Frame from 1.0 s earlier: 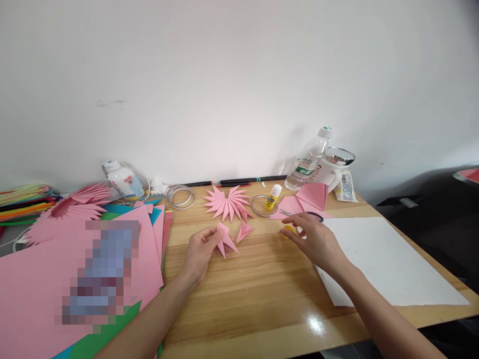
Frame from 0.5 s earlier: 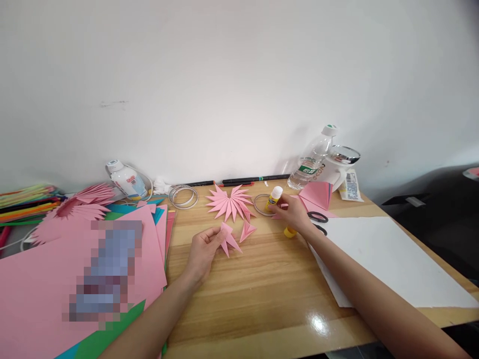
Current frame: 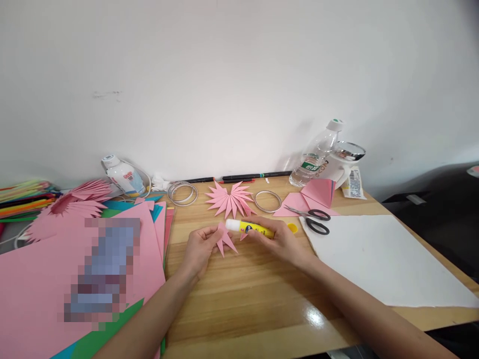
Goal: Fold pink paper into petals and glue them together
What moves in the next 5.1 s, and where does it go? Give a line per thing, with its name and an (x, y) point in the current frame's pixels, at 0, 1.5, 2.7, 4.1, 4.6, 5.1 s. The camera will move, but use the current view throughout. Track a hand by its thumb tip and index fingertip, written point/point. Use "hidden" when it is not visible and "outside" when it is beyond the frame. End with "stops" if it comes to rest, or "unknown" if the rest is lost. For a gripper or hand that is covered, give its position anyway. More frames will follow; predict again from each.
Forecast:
yellow and white glue stick: (249, 228) (244, 228) (246, 228) (265, 226) (261, 221) (258, 228)
small fan of glued pink petals: (225, 239) (226, 246) (227, 245) (223, 230) (233, 230) (222, 224)
left hand: (229, 230)/(229, 231) (235, 234)/(236, 239) (236, 238)/(237, 243) (224, 226)/(227, 223) (232, 242)/(238, 228) (226, 227)/(221, 216)
right hand: (249, 232)/(240, 223) (251, 231)/(238, 224) (252, 232)/(240, 225) (267, 227)/(260, 228) (264, 222)/(256, 229) (255, 233)/(250, 226)

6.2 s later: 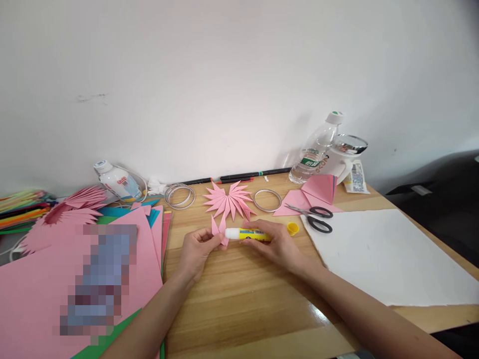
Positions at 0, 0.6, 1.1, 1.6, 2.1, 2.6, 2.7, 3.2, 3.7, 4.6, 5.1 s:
yellow and white glue stick: (247, 234) (253, 225) (247, 238) (247, 240) (248, 240) (251, 234) (254, 231) (259, 215) (286, 198) (275, 195) (276, 196)
folded pink paper petal: (245, 225) (245, 225) (245, 225) (245, 225) (245, 225) (245, 225) (245, 225) (245, 225) (245, 225) (245, 225) (245, 236)
right hand: (246, 243)/(242, 231) (251, 233)/(247, 220) (248, 242)/(242, 232) (249, 243)/(242, 233) (249, 243)/(242, 232) (252, 235)/(244, 228) (253, 234)/(245, 227) (269, 218)/(257, 210) (279, 200)/(283, 193) (272, 203)/(282, 185) (249, 237)/(239, 234)

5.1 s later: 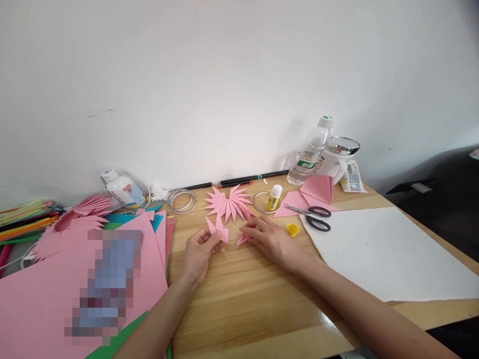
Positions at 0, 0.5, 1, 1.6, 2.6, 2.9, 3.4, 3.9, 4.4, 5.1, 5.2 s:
yellow and white glue stick: (274, 197) (274, 197) (274, 197) (274, 197) (274, 197) (274, 197) (274, 197) (274, 197) (274, 197) (258, 207) (250, 210)
small fan of glued pink petals: (219, 230) (230, 238) (230, 239) (230, 241) (231, 243) (232, 243) (235, 242) (235, 248) (225, 240) (221, 236) (218, 234)
folded pink paper petal: (245, 235) (245, 232) (241, 237) (240, 238) (241, 239) (242, 239) (244, 240) (244, 245) (232, 239) (227, 235) (224, 232)
left hand: (225, 232)/(224, 233) (235, 240)/(236, 241) (239, 244)/(239, 245) (239, 245)/(241, 247) (239, 246)/(239, 249) (240, 246)/(239, 248) (241, 248)/(239, 250) (248, 253)/(244, 259) (235, 241)/(234, 245) (229, 238)/(227, 239) (228, 237)/(225, 237)
right hand: (250, 238)/(241, 236) (247, 237)/(247, 239) (243, 247)/(240, 242) (245, 248)/(240, 243) (244, 253)/(242, 246) (243, 255)/(241, 245) (238, 261)/(239, 250) (236, 266)/(246, 249) (255, 226)/(257, 224) (269, 210)/(267, 198) (267, 214)/(262, 197)

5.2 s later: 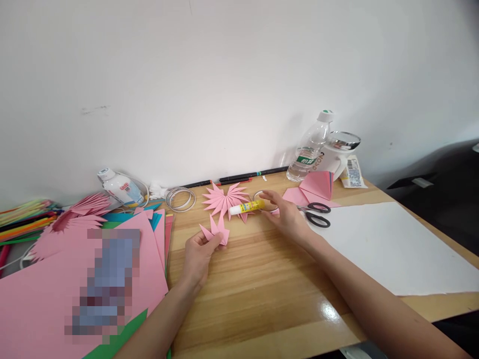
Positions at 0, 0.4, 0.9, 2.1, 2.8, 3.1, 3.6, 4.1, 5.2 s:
yellow and white glue stick: (249, 207) (246, 211) (253, 221) (251, 236) (252, 231) (248, 239) (248, 244) (248, 244) (252, 222)
folded pink paper petal: (223, 230) (223, 231) (223, 231) (226, 233) (227, 235) (225, 231) (228, 232) (226, 231) (234, 233)
right hand: (266, 211)/(261, 195) (263, 216)/(245, 202) (257, 226)/(254, 233) (251, 242)/(241, 232) (251, 236)/(244, 229) (249, 244)/(240, 238) (249, 247)/(239, 240) (248, 248)/(239, 241) (256, 221)/(248, 218)

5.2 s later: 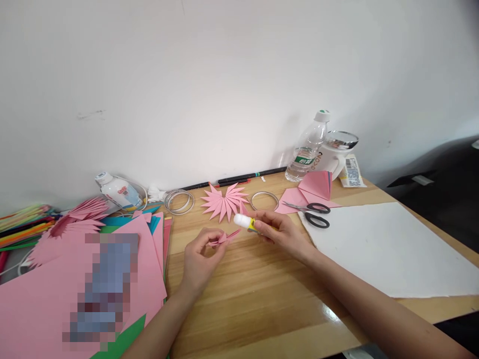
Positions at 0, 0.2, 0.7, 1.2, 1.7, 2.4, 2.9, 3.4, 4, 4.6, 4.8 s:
yellow and white glue stick: (251, 224) (257, 230) (260, 234) (265, 238) (266, 238) (267, 236) (275, 213) (283, 199) (285, 189) (272, 196) (272, 196)
small fan of glued pink petals: (224, 239) (235, 255) (240, 259) (240, 259) (242, 260) (242, 260) (246, 266) (245, 265) (232, 248) (215, 231) (213, 232)
folded pink paper petal: (233, 235) (245, 258) (246, 266) (247, 266) (248, 267) (248, 268) (251, 277) (251, 277) (239, 252) (218, 227) (216, 228)
left hand: (229, 243)/(229, 241) (234, 256)/(243, 254) (230, 266)/(245, 258) (229, 267)/(245, 258) (231, 267)/(247, 258) (232, 267)/(248, 259) (230, 279)/(247, 271) (229, 276)/(247, 268) (223, 251)/(235, 246) (219, 235)/(217, 231) (220, 233)/(216, 232)
right hand: (255, 223)/(247, 220) (256, 233)/(250, 225) (258, 242)/(251, 234) (262, 248)/(254, 238) (267, 250)/(256, 238) (265, 249)/(256, 237) (269, 222)/(264, 210) (288, 197)/(274, 192) (282, 192)/(285, 185) (276, 200)/(286, 181) (262, 219)/(251, 211)

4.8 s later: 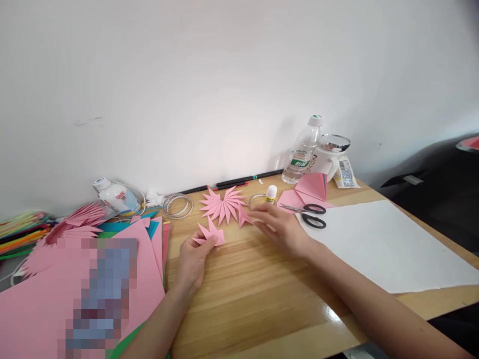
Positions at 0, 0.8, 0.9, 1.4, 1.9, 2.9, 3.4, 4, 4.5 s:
small fan of glued pink petals: (212, 235) (217, 241) (220, 242) (224, 243) (223, 244) (227, 245) stops
folded pink paper petal: (215, 231) (221, 237) (224, 237) (228, 238) (227, 238) (230, 239) (227, 238) (227, 238) (231, 239)
folded pink paper petal: (243, 217) (240, 229) (240, 232) (237, 237) stops
left hand: (220, 237)/(216, 235) (226, 243)/(223, 240) (228, 244)/(225, 243) (233, 247)/(231, 245) (234, 247)/(231, 243) (234, 248)/(231, 246) (232, 245)/(231, 248) stops
right hand: (260, 221)/(249, 213) (240, 236)/(239, 226) (240, 237)/(237, 232) (237, 243)/(234, 239) (237, 254)/(233, 240) (234, 258)/(238, 249) (236, 255)/(235, 248) (234, 258)/(237, 252) (234, 255)/(240, 252)

